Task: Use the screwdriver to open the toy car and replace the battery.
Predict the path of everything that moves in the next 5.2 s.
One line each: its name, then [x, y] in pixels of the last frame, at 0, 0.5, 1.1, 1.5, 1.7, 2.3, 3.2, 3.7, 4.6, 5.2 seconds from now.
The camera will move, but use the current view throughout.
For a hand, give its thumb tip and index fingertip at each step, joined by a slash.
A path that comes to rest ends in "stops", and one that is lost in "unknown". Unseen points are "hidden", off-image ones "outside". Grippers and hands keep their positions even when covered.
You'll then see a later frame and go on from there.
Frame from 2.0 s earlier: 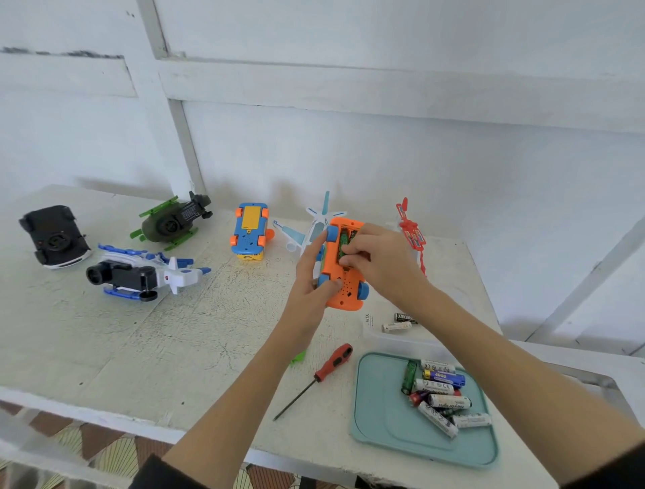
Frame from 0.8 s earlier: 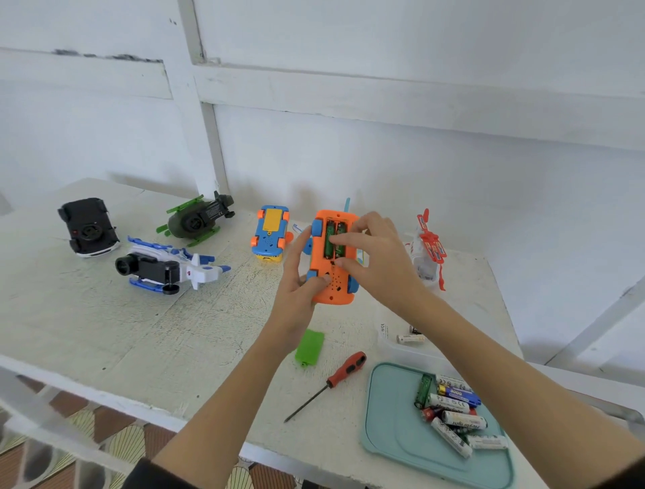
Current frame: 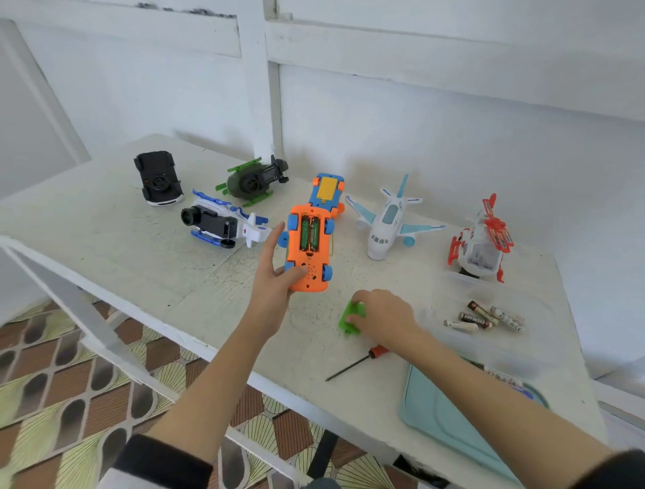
green and orange toy phone car: [308, 248] [304, 247] [332, 242] [378, 237] [391, 235] [401, 236] [404, 241] [404, 241] [343, 250] [338, 220]
green battery cover: [351, 318] [336, 316] [371, 236] [396, 214] [413, 208] [426, 207] [423, 216] [425, 214] [351, 234] [348, 199]
red-handled screwdriver: [369, 356] [369, 356] [369, 356] [369, 356] [369, 356] [369, 356] [369, 356] [369, 356] [370, 352] [400, 256]
left hand: [303, 271]/[284, 224] [300, 269]/[281, 224] [331, 262]/[312, 219] [376, 258]/[356, 208] [391, 256]/[371, 203] [402, 258]/[384, 205] [395, 262]/[381, 212] [395, 261]/[384, 213] [344, 269]/[323, 230] [339, 239]/[320, 197]
right hand: [347, 311]/[355, 299] [340, 316]/[333, 298] [377, 245]/[373, 232] [397, 228]/[391, 213] [410, 224]/[407, 210] [419, 232]/[415, 207] [414, 241]/[410, 209] [405, 241]/[410, 214] [375, 347]/[363, 341] [400, 264]/[403, 256]

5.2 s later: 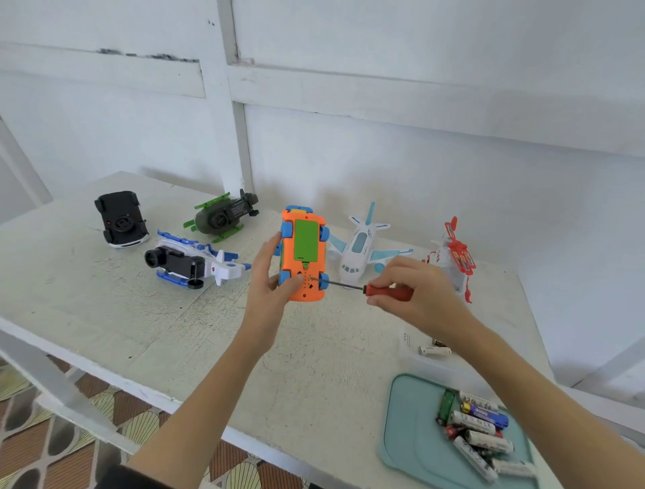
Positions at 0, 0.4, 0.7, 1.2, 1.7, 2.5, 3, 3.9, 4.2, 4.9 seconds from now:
green and orange toy phone car: [303, 256] [314, 255] [316, 254] [319, 259] [316, 261] [317, 262] [312, 262] [315, 264] stops
green battery cover: [306, 241] [319, 239] [321, 238] [329, 247] [325, 249] [325, 250] [320, 248] [323, 251] stops
red-handled screwdriver: [366, 289] [377, 272] [376, 269] [378, 270] [370, 264] [367, 265] [362, 261] [367, 265] stops
left hand: [306, 275]/[284, 235] [317, 276]/[297, 231] [320, 275]/[300, 229] [312, 280]/[306, 234] [310, 281]/[304, 236] [310, 282]/[304, 236] [305, 281]/[296, 237] [307, 284]/[299, 239] [310, 284]/[303, 239] [312, 285]/[304, 240]
right hand: [366, 297]/[369, 289] [380, 276]/[380, 269] [379, 274]/[380, 267] [380, 269]/[379, 265] [383, 258]/[386, 245] [373, 247]/[388, 252] [382, 256]/[388, 242] [380, 236]/[392, 249] [384, 238]/[392, 244] [374, 251]/[391, 254]

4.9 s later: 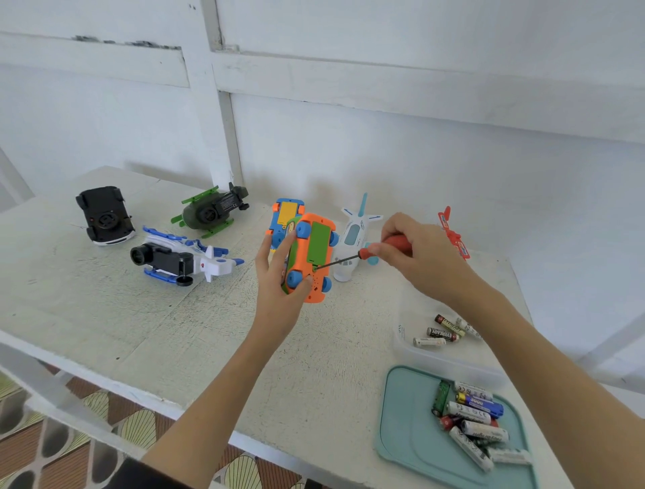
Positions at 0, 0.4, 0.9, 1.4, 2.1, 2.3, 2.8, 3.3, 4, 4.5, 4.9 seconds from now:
green and orange toy phone car: [310, 258] [312, 258] [306, 260] [293, 257] [276, 275] [279, 277] [285, 263] [298, 237] [287, 247] [289, 302] [291, 305]
green battery cover: [319, 245] [322, 245] [315, 247] [302, 242] [282, 263] [286, 266] [294, 249] hidden hidden hidden hidden
red-handled screwdriver: [362, 254] [364, 259] [362, 266] [371, 270] [338, 381] stops
left hand: [305, 279]/[295, 233] [306, 279]/[297, 233] [302, 280]/[291, 235] [288, 277]/[276, 232] [274, 293]/[256, 253] [273, 299]/[260, 255] [280, 285]/[260, 236] [321, 273]/[263, 222] [304, 280]/[268, 234] [281, 327]/[270, 282] [281, 330]/[270, 284]
right hand: [367, 242]/[384, 245] [370, 236]/[388, 249] [365, 263]/[399, 263] [382, 272]/[382, 266] [341, 376]/[332, 364] [345, 375]/[332, 365] [319, 276]/[314, 239] [290, 230]/[299, 192] [277, 248]/[292, 197] [278, 296]/[300, 257] [284, 299]/[302, 262]

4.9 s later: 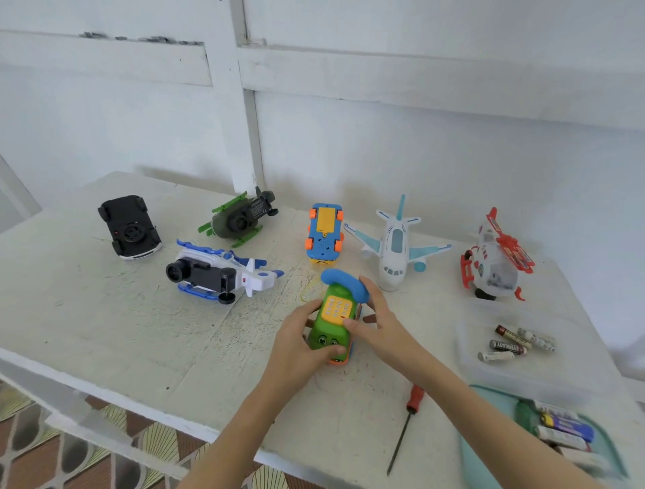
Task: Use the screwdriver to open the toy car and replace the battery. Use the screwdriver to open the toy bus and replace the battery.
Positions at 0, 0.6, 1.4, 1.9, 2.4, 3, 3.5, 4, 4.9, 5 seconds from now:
green and orange toy phone car: [336, 318] [337, 319] [337, 332] stops
red-handled screwdriver: [411, 410] [411, 410] [411, 410] [411, 410] [411, 410] [411, 410] [411, 410] [411, 410] [423, 280] [424, 274]
blue and yellow toy bus: [324, 233] [324, 233] [325, 231] [321, 228] [327, 192] [403, 220] [422, 254] [335, 267] [330, 264] [339, 263]
yellow battery cover: [326, 220] [326, 220] [325, 219] [320, 216] [328, 179] [408, 202] [424, 231] [326, 246] [320, 243] [329, 242]
left hand: [344, 352]/[325, 300] [344, 348]/[325, 307] [324, 240]/[314, 214] [324, 247]/[314, 213] [336, 215]/[314, 174] [388, 259]/[378, 205] [431, 286]/[404, 213] [339, 283]/[309, 236] [340, 277]/[302, 236] [347, 279]/[308, 230]
right hand: [342, 317]/[356, 275] [341, 319]/[355, 274] [333, 241]/[332, 214] [332, 236]/[327, 213] [347, 197]/[338, 175] [405, 244]/[413, 190] [431, 273]/[433, 219] [427, 337]/[407, 310] [435, 296]/[431, 291] [433, 278]/[433, 279]

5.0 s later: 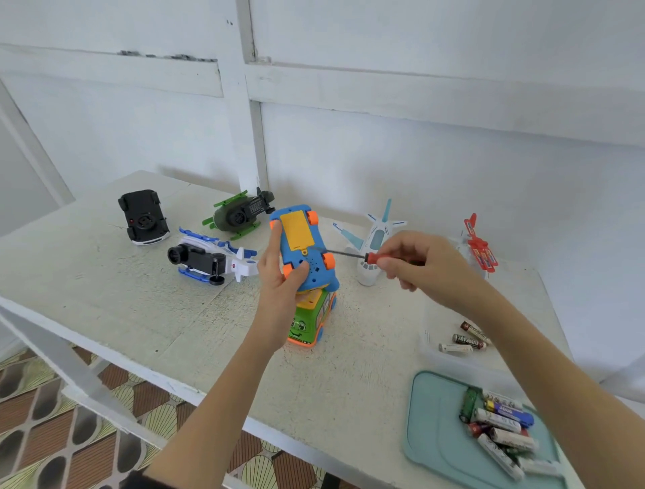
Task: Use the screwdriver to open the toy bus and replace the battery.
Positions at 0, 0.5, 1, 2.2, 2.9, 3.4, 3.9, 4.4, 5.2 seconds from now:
red-handled screwdriver: [369, 258] [375, 256] [376, 255] [378, 254] [385, 250] [388, 251] [391, 253] stops
blue and yellow toy bus: [303, 248] [307, 244] [310, 242] [312, 240] [315, 237] [316, 235] stops
yellow battery cover: [297, 230] [305, 225] [308, 223] [324, 229] [328, 224] [328, 222] [331, 221] stops
left hand: [309, 262]/[279, 218] [310, 260]/[289, 214] [312, 257]/[290, 210] [316, 260]/[315, 214] [318, 258]/[320, 210] [318, 256]/[320, 208] [322, 254]/[322, 206] [325, 252]/[324, 208] [324, 253]/[330, 206]
right hand: [377, 262]/[376, 263] [383, 256]/[382, 261] [384, 257]/[384, 259] [383, 228]/[377, 233] [383, 258]/[379, 230] [386, 259]/[377, 228] [391, 249]/[382, 229] [396, 252]/[387, 252] [391, 261]/[382, 243]

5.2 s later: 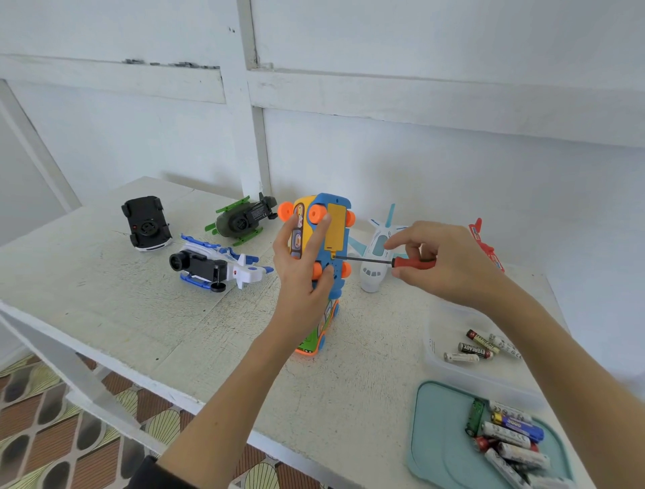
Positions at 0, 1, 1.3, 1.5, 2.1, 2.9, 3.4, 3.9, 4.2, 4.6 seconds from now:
blue and yellow toy bus: [321, 242] [327, 238] [327, 240] [327, 239] [328, 238] [326, 242] [329, 248] [332, 252] [347, 261] [357, 275]
yellow battery cover: [336, 227] [327, 220] [328, 222] [326, 220] [325, 218] [324, 221] [323, 227] [324, 231] [342, 241] [358, 251]
left hand: [325, 260]/[330, 213] [323, 257]/[308, 209] [321, 260]/[309, 210] [322, 255]/[304, 206] [330, 253]/[309, 206] [322, 254]/[304, 208] [328, 257]/[306, 217] [330, 262]/[312, 219] [343, 269]/[332, 226] [353, 277]/[351, 236]
right hand: [393, 269]/[384, 251] [389, 263]/[382, 262] [390, 261]/[380, 262] [390, 258]/[379, 261] [387, 256]/[378, 262] [396, 259]/[390, 263] [387, 259]/[382, 258] [385, 260]/[381, 247] [384, 261]/[370, 241] [394, 272]/[365, 240]

